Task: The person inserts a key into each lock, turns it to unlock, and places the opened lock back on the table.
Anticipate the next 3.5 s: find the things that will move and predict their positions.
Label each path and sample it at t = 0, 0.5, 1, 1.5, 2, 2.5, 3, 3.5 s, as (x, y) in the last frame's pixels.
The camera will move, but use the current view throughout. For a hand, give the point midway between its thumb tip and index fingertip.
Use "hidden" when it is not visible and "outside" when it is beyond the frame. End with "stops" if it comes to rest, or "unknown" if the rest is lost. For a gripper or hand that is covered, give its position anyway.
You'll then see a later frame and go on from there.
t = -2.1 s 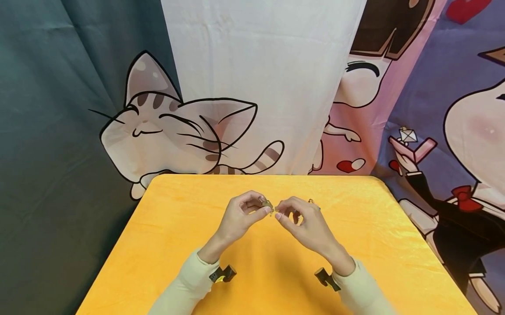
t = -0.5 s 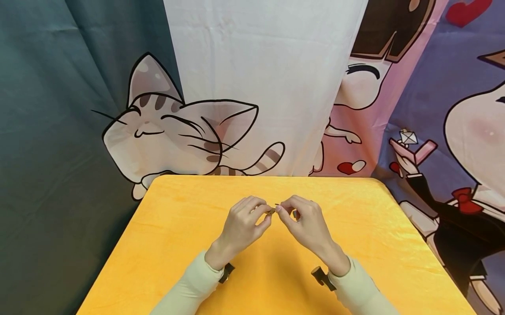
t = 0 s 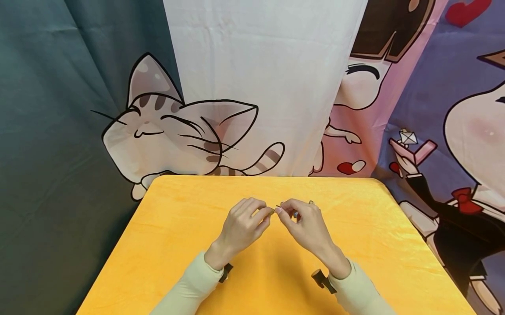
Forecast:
small brass padlock with key: (271, 211) (271, 212) (270, 213) (267, 212) (265, 208) (261, 208) stops
right hand: (277, 212) (276, 215) (280, 208) (285, 202) (283, 210) (282, 215) stops

